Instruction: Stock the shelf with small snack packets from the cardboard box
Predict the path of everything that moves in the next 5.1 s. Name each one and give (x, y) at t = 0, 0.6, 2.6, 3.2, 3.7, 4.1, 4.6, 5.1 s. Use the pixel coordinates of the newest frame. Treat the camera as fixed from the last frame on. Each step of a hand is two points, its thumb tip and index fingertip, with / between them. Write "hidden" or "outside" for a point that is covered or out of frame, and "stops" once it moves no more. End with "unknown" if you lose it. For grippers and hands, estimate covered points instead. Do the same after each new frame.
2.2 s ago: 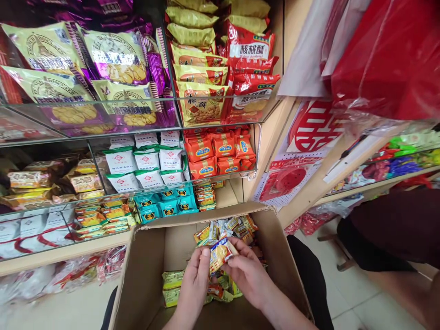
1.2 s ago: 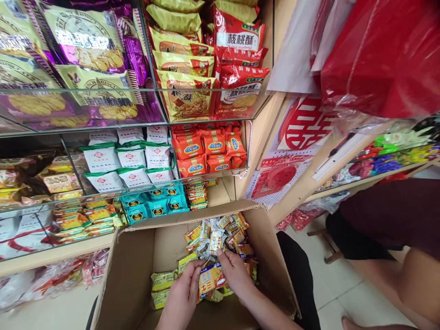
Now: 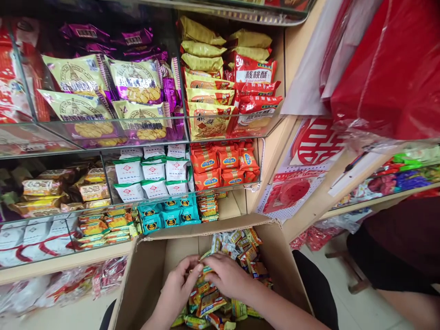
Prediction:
bunch of orange and yellow snack packets: (202, 266) (211, 281) hidden hidden hidden hidden hidden hidden
yellow-green snack packets: (174, 295) (174, 295) (174, 295) (184, 287) (197, 278) (221, 275) (211, 268) (215, 281)
left hand: (201, 266)/(199, 260) (193, 256)/(194, 249) (145, 244)/(142, 234) (181, 301)/(188, 281) (201, 273)/(199, 275) (218, 257)/(217, 261) (201, 247)/(214, 242) (212, 252)/(211, 242)
right hand: (206, 273)/(201, 265) (227, 259)/(223, 276) (202, 197)/(202, 199) (247, 246)/(238, 233) (236, 255)/(232, 245) (229, 260)/(230, 274) (223, 290)/(214, 294) (218, 286)/(216, 279)

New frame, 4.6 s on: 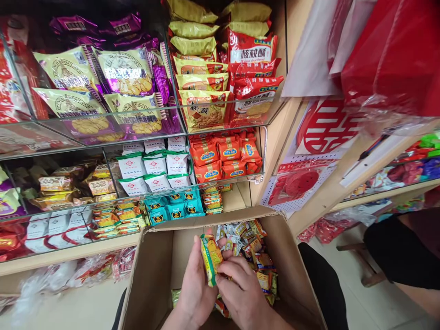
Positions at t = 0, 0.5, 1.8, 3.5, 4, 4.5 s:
yellow-green snack packets: (211, 258) (215, 270) hidden hidden hidden hidden
orange snack packet with blue stripe: hidden hidden hidden (203, 248) (189, 256) (200, 271)
left hand: (202, 238)/(215, 233) (212, 243)/(212, 233) unknown
right hand: (222, 279)/(213, 282) (217, 275)/(217, 268) (212, 192)/(215, 191) unknown

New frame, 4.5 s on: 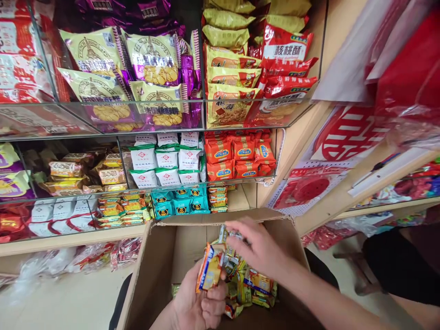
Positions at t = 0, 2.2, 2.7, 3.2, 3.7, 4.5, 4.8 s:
orange snack packet with blue stripe: (210, 268) (240, 194) hidden hidden hidden hidden hidden
left hand: (215, 258)/(223, 279) (171, 222)/(170, 219) (171, 224)/(171, 222) (171, 226)/(171, 223) (171, 224)/(169, 222) (169, 224)/(167, 220) unknown
right hand: (229, 236)/(225, 225) (241, 199)/(241, 194) (233, 182)/(238, 182) (232, 184)/(237, 184) (243, 203)/(244, 207) (255, 247)/(250, 245) (258, 249)/(251, 244)

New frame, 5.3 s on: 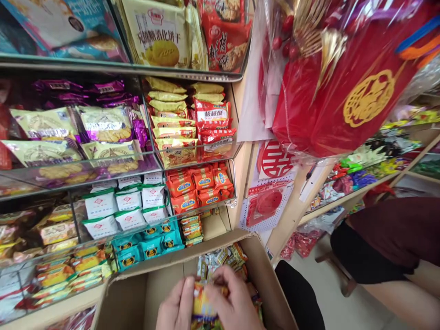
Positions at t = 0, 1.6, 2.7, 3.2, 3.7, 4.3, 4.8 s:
orange and blue snack packet: hidden hidden hidden hidden hidden (217, 303) (212, 327)
right hand: (205, 288)/(208, 287) (210, 221)/(212, 219) unknown

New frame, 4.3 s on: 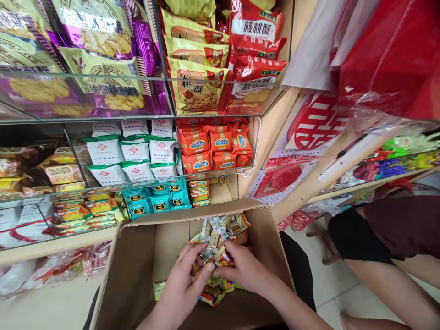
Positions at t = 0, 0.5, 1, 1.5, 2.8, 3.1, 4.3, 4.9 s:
orange and blue snack packet: (219, 258) (212, 275) (238, 275) stops
yellow-orange snack packet: hidden hidden (190, 261) (191, 257) (223, 201) (203, 193) hidden hidden
yellow-green snack packet: (162, 292) (162, 292) (162, 292) (162, 292) (162, 292) (162, 292) (162, 292) (169, 286)
left hand: (199, 265)/(202, 247) (202, 252)/(202, 271) (187, 270)/(185, 267) (190, 254)/(188, 256) (144, 240)/(145, 226) (132, 221)/(138, 221) (131, 222)/(136, 226) (178, 292)/(179, 280)
right hand: (219, 270)/(221, 254) (208, 267)/(211, 274) (243, 249)/(240, 246) (244, 257)/(240, 242) (227, 208)/(225, 200) (207, 194)/(208, 190) unknown

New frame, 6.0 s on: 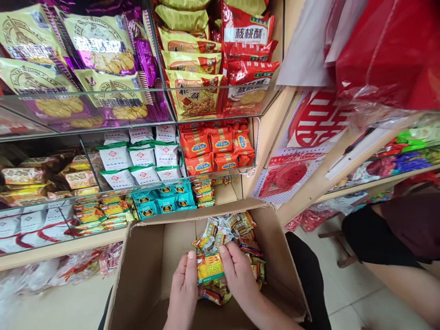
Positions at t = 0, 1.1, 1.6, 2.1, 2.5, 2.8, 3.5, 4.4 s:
yellow-green snack packet: (210, 268) (223, 189) hidden hidden hidden hidden hidden hidden
yellow snack packet with red and green trim: hidden hidden hidden hidden (192, 268) (192, 268) (189, 267) (211, 262)
left hand: (198, 252)/(203, 265) (151, 216)/(150, 224) (150, 217)/(152, 226) (150, 217)/(150, 227) (152, 216)/(152, 227) (150, 217)/(149, 228) (165, 244)/(169, 230) (196, 251)/(200, 270)
right hand: (221, 246)/(224, 261) (222, 187)/(225, 186) unknown

